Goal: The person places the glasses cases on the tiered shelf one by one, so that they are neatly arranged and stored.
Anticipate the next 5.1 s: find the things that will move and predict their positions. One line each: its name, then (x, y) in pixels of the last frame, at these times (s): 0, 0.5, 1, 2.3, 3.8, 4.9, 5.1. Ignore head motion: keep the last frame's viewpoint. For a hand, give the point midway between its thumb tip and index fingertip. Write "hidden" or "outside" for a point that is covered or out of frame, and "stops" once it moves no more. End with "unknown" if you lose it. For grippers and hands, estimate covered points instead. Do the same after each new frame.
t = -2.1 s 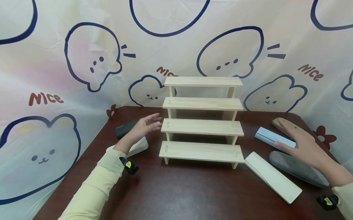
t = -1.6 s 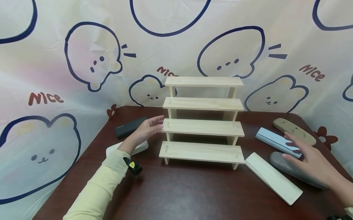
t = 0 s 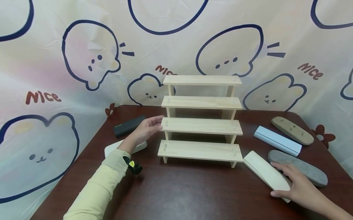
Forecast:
white rectangular glasses case: (269, 175) (269, 174) (268, 174) (276, 157) (260, 111) (226, 81) (221, 78)
right hand: (267, 177) (265, 178) (266, 177) (276, 160) (260, 113) (227, 83) (221, 80)

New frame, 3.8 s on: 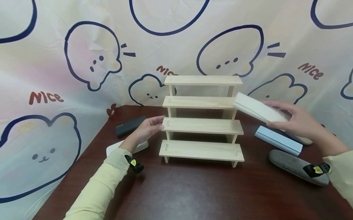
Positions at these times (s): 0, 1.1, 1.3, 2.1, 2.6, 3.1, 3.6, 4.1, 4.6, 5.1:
white rectangular glasses case: (261, 111) (227, 81) (222, 78) (204, 75) (193, 76) (187, 74) (185, 76) stops
right hand: (261, 112) (228, 83) (222, 80) (206, 75) (195, 75) (189, 74) stops

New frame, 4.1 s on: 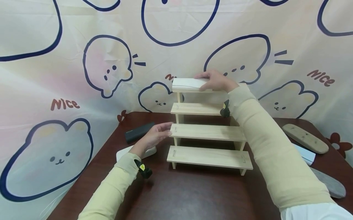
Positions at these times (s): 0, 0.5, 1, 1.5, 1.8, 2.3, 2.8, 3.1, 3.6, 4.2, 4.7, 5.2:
right hand: (193, 84) (193, 83) (194, 83) (197, 81) (200, 79) (211, 77) (225, 85) (234, 91) (250, 107) (269, 125) (284, 140) (297, 157)

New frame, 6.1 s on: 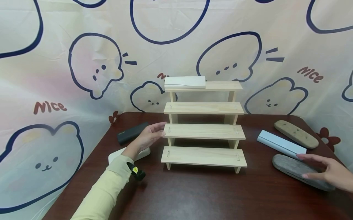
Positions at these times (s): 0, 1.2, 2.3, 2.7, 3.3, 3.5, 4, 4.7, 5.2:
gray felt oval glasses case: (303, 172) (302, 171) (300, 166) (296, 160) (288, 145) (287, 139) (281, 120) (264, 95) (253, 85)
right hand: (294, 164) (297, 171) (300, 167) (297, 161) (290, 145) (290, 140) (284, 121) (267, 95) (255, 83)

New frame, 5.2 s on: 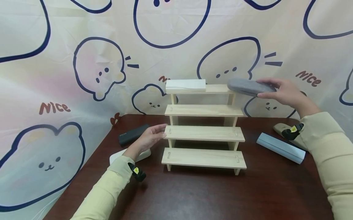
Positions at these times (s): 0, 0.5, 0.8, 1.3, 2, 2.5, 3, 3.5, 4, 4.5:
gray felt oval glasses case: (252, 87) (243, 83) (236, 81) (230, 83) stops
right hand: (254, 86) (244, 81) (237, 80) (231, 81) (228, 81) (227, 82) (229, 80) (239, 80) (253, 90) (264, 105)

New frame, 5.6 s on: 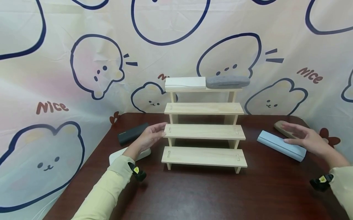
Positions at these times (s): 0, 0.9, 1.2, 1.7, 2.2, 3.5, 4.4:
light blue glasses case: (281, 145) (281, 145) (282, 145) (281, 145) (282, 145) (281, 132) (281, 120)
right hand: (280, 131) (286, 144) (286, 147) (285, 149) (286, 149) (288, 136) (289, 124)

